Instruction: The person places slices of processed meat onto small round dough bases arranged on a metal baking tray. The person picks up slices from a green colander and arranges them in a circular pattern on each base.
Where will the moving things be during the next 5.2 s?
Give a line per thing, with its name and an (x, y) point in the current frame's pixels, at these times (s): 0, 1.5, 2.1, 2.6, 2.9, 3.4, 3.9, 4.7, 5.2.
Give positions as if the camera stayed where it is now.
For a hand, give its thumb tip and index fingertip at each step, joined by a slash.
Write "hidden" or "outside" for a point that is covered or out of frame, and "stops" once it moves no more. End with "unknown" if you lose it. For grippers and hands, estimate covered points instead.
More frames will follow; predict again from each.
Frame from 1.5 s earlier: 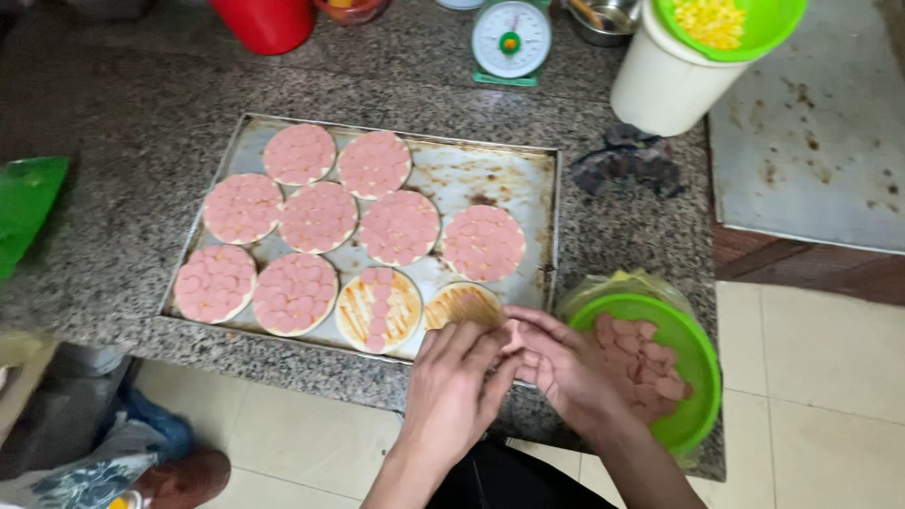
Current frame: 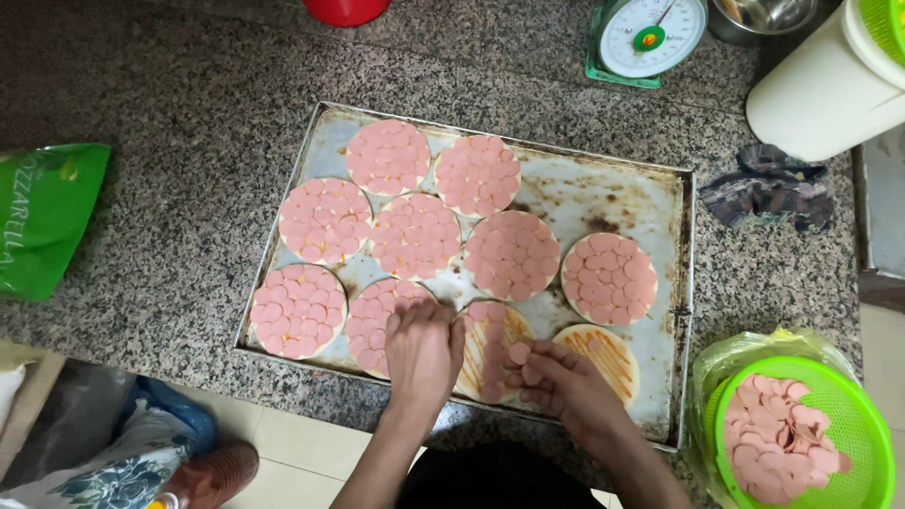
handful of pink meat slices: (522, 355) (510, 375) (497, 367) (518, 368) (519, 375) (509, 372) (507, 379) (498, 370) (497, 367)
left hand: (460, 322)/(452, 324) (457, 339)/(440, 314) (497, 367)/(499, 351) (427, 346)/(430, 350) (460, 358)/(455, 360) (461, 354)/(464, 333) (498, 401)/(505, 367) (490, 383)/(486, 371) (473, 377)/(476, 374)
right hand: (528, 360)/(517, 350) (506, 371)/(495, 356) (509, 362)/(502, 349) (521, 357)/(509, 344) (517, 372)/(517, 367) (504, 372)/(501, 358) (513, 372)/(503, 349) (499, 367)/(499, 366) (508, 359)/(506, 361)

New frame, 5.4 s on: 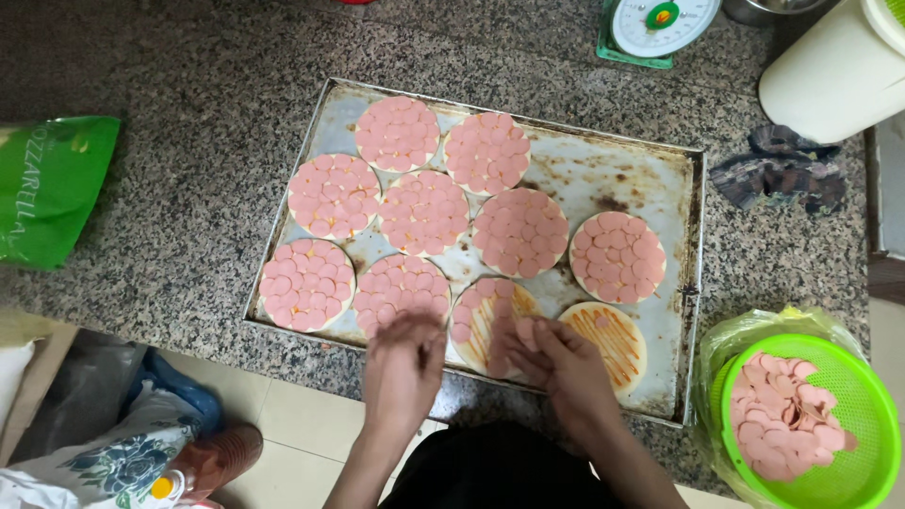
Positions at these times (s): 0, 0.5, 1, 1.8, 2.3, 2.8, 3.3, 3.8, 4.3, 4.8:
handful of pink meat slices: (526, 335) (519, 336) (499, 357) (532, 339) (517, 339) (516, 348) (533, 336) (529, 335) (528, 340) (531, 342)
left hand: (439, 340)/(443, 338) (463, 344)/(457, 344) (490, 353)/(490, 339) (478, 358)/(463, 353) (490, 339)/(476, 356) (474, 317)/(472, 335) (487, 304)/(479, 297) (491, 288)/(476, 301) (470, 310)/(472, 301) (487, 320)/(473, 300)
right hand: (536, 328)/(527, 326) (518, 338)/(514, 331) (498, 358)/(491, 345) (537, 338)/(535, 328) (523, 342)/(522, 335) (518, 346)/(506, 331) (535, 334)/(533, 329) (532, 335)/(530, 331) (535, 335)/(525, 329) (544, 332)/(529, 333)

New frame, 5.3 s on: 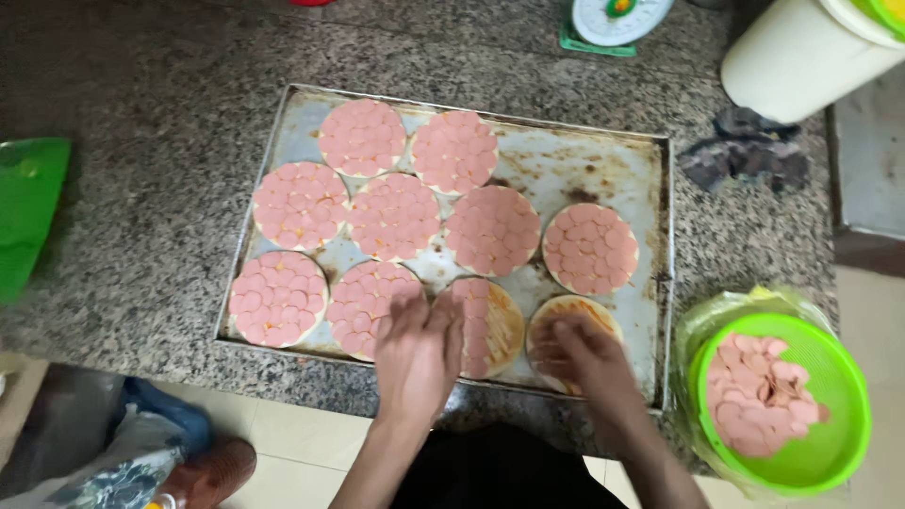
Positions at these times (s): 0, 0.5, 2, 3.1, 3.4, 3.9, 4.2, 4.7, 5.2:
handful of pink meat slices: hidden (778, 371) (810, 379) (532, 368) (518, 370) (516, 365) (501, 362) (474, 361) (494, 357)
left hand: (460, 313)/(449, 293) (487, 347)/(471, 355) (602, 430)/(595, 412) (463, 356)/(457, 369) (447, 349)/(447, 362) (453, 339)/(443, 318) (451, 331)/(438, 352) (457, 345)/(452, 359) (444, 316)/(438, 301)
right hand: (559, 326)/(543, 332) (793, 382)/(789, 356) (825, 374)/(794, 370) (525, 367)/(518, 361) (516, 354)/(512, 349) (511, 351)/(507, 347) (502, 346)/(488, 346) (482, 347)/(463, 340) (494, 344)/(482, 334)

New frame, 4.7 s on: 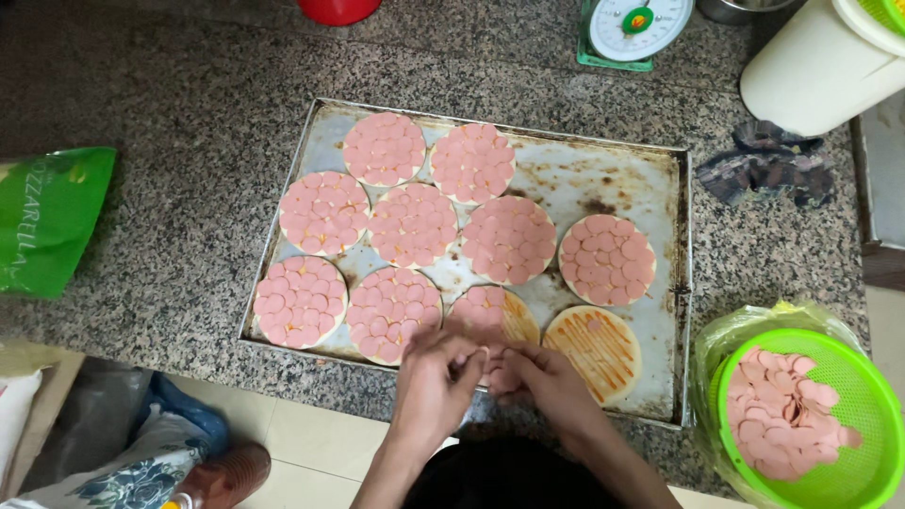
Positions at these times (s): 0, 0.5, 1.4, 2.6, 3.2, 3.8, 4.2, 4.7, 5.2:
handful of pink meat slices: (499, 369) (518, 367) (511, 368) (538, 367) (521, 358) (536, 360) (550, 359) (549, 355) (544, 367)
left hand: (483, 352)/(478, 366) (470, 325)/(464, 310) (454, 336)/(459, 322) (534, 376)/(539, 361) (518, 347)/(512, 343) (524, 355)/(525, 349) (550, 350)/(549, 347) (551, 347)/(550, 358) (496, 303)/(484, 300)
right hand: (507, 356)/(488, 349) (519, 353)/(507, 344) (511, 357)/(494, 346) (555, 324)/(514, 319) (529, 356)/(516, 345) (541, 341)/(534, 350) (553, 340)/(549, 352) (553, 359)/(533, 332) (542, 361)/(537, 367)

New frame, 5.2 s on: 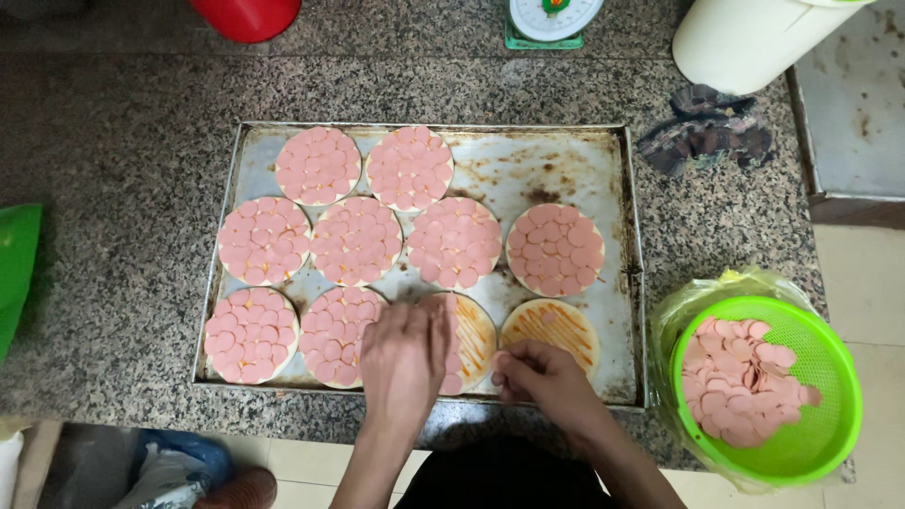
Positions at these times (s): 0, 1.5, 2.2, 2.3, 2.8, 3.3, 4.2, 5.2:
handful of pink meat slices: (503, 366) (508, 356) (513, 344) (512, 343) hidden hidden hidden hidden
handful of pink meat slices: hidden hidden hidden hidden hidden hidden (732, 341) (808, 366)
left hand: (438, 313)/(430, 310) (460, 316)/(459, 320) (479, 319)/(469, 314) (479, 316)/(467, 311) (481, 341)/(491, 338) (486, 335)/(475, 331) (473, 331)/(466, 318) (493, 351)/(475, 381)
right hand: (501, 361)/(497, 368) (513, 360)/(504, 340) (515, 343)/(510, 337) (516, 344)/(511, 339) (517, 345)/(507, 337) (536, 337)/(522, 343) (742, 326)/(730, 319) (804, 369)/(806, 341)

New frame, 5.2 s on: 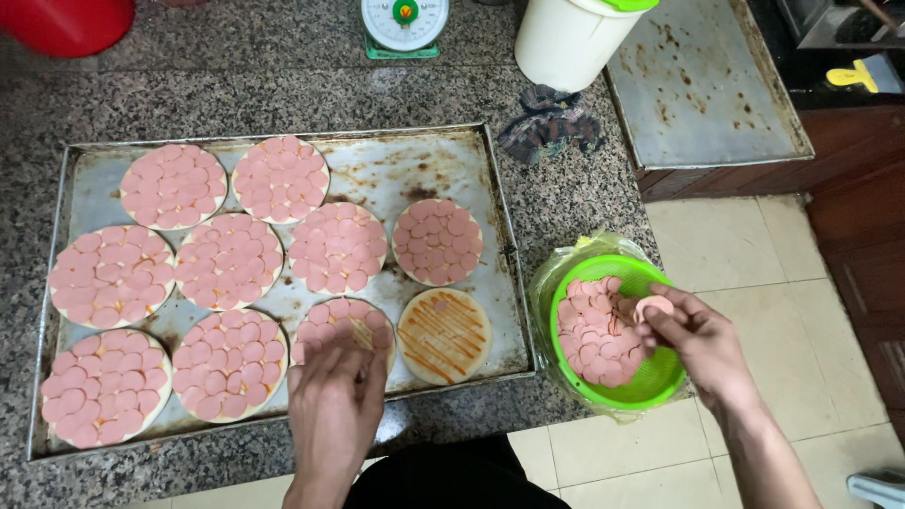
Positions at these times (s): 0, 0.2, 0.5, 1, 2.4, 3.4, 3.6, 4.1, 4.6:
handful of pink meat slices: (653, 310) (624, 307) (501, 320) (427, 344) (411, 367) (428, 354) (417, 358) (420, 347) (416, 348)
left hand: (386, 349)/(374, 383) (399, 355)/(393, 363) (449, 336)/(446, 311) (396, 347)/(394, 350) (385, 364)/(385, 369) (365, 369)/(359, 369) (389, 372)/(389, 355) (323, 333)/(326, 346) (356, 326)/(346, 324)
right hand: (650, 312)/(649, 290) (630, 310)/(613, 290) (517, 299)/(495, 296) (427, 338)/(415, 337) (412, 358)/(407, 356) (427, 352)/(418, 339) (423, 345)/(407, 349) (415, 346)/(413, 344) (419, 344)/(413, 341)

